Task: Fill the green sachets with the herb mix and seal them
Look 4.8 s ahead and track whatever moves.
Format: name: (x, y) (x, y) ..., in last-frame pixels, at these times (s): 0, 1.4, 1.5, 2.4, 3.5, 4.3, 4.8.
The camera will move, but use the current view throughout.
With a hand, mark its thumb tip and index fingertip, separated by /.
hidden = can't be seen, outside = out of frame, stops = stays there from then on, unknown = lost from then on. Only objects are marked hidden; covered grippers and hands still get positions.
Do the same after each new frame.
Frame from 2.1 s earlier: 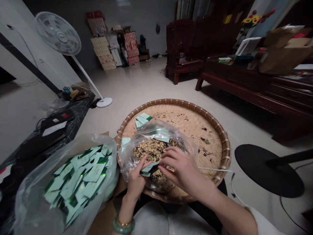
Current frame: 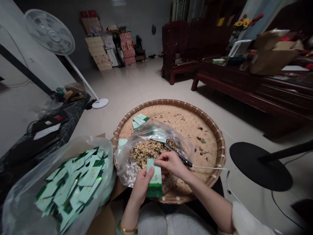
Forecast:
green sachet: (158, 138) (158, 138) (158, 138) (158, 138) (158, 138) (157, 138) (155, 161)
black corded heat sealer: (178, 155) (166, 162) (166, 160) (168, 161) (174, 154) (173, 157) (173, 157)
left hand: (156, 169)/(159, 170) (157, 165)/(162, 173) (156, 165)/(162, 173) (156, 165)/(162, 171) (152, 164)/(157, 170) (96, 173)/(114, 153) (152, 165)/(153, 160)
right hand: (153, 161)/(156, 164) (165, 166)/(161, 163) (166, 163)/(162, 161) (169, 165)/(166, 163) (173, 158)/(171, 150) (161, 138)/(159, 137) (159, 155)/(154, 152)

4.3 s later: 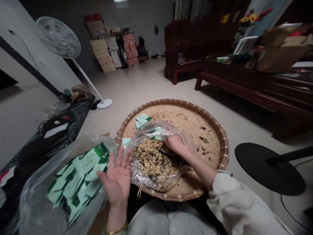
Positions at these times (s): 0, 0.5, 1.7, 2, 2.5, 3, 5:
green sachet: (159, 137) (157, 159) (157, 162) (157, 163) (156, 168) (160, 168) hidden
left hand: (101, 169)/(118, 151) (154, 163)/(155, 159) (153, 166)/(155, 163) (154, 167)/(156, 163) (148, 166)/(156, 164) (157, 175)/(160, 161) unknown
right hand: (163, 138)/(161, 136) (161, 154)/(156, 150) (162, 154)/(162, 154) (163, 156)/(161, 156) (160, 171)/(154, 171) (161, 166)/(157, 173) (150, 163)/(147, 159)

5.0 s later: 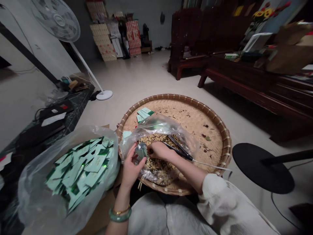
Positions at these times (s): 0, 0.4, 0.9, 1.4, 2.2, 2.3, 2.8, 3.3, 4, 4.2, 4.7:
green sachet: hidden (147, 153) (151, 154) (153, 153) (153, 154) (151, 155) (144, 158) (149, 159) (150, 159) (154, 159) (161, 161)
right hand: (151, 157)/(148, 153) (161, 149)/(159, 145) (162, 148)/(160, 143) (158, 148)/(153, 143) (166, 148)/(154, 141) (168, 148)/(158, 141) (166, 167)/(161, 159) (164, 160)/(160, 154) (157, 166)/(155, 162) (159, 161)/(158, 164) (163, 160)/(167, 167)

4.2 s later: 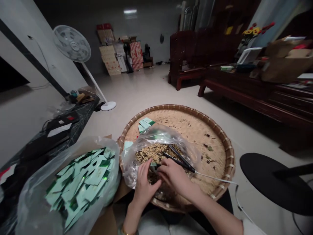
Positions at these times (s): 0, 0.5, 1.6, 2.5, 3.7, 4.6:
green sachet: (154, 170) (162, 173) (164, 180) (157, 174) (160, 180) (161, 183)
black corded heat sealer: (180, 161) (180, 161) (180, 161) (177, 156) (174, 162) (172, 166)
left hand: (155, 177)/(151, 159) (161, 185)/(160, 170) (169, 174)/(167, 171) (165, 172)/(162, 170) (160, 168)/(164, 175) (160, 169)/(164, 177)
right hand: (159, 172)/(158, 175) (163, 171)/(168, 179) (165, 167)/(169, 172) (178, 159)/(174, 147) (173, 167)/(167, 163) (172, 170)/(167, 167)

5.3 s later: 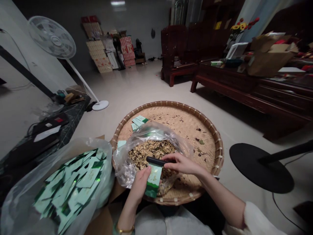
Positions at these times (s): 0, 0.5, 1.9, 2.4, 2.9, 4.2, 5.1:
green sachet: hidden hidden (151, 141) (154, 161) (153, 167) (156, 171) (151, 171)
black corded heat sealer: (164, 163) (170, 158) (172, 161) stops
left hand: (154, 166)/(158, 173) (149, 166)/(154, 174) (137, 137)/(131, 128) (150, 164)/(153, 163) (150, 169)/(153, 168) (153, 176)/(156, 161) (159, 177)/(153, 164)
right hand: (163, 167)/(159, 164) (168, 158)/(166, 155) (158, 139)/(154, 140) (160, 153)/(157, 143) (161, 158)/(157, 152) (158, 168)/(157, 178) (166, 144)/(165, 138)

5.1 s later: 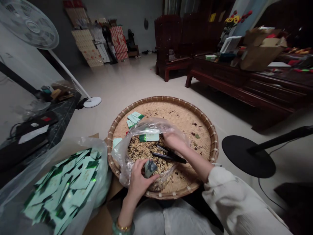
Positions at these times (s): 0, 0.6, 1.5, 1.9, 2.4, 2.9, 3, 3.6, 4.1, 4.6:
green sachet: (149, 168) (145, 170) (136, 174) (137, 174) (136, 174) (137, 173) (137, 173) (136, 176) (133, 172) (134, 170)
left hand: (157, 173)/(151, 161) (155, 174)/(148, 162) (145, 177)/(139, 165) (149, 177)/(141, 165) (147, 177)/(140, 165) (148, 176)/(140, 164) (148, 177)/(140, 164) (141, 182)/(138, 166) (142, 178)/(135, 163) (140, 176)/(135, 163)
right hand: (163, 140)/(162, 134) (165, 145)/(159, 137) (153, 162)/(145, 156) (152, 172)/(146, 167) (157, 166)/(150, 162) (148, 171)/(140, 158) (148, 175)/(141, 160) (147, 175)/(141, 164) (150, 166)/(144, 164) (148, 166)/(148, 162)

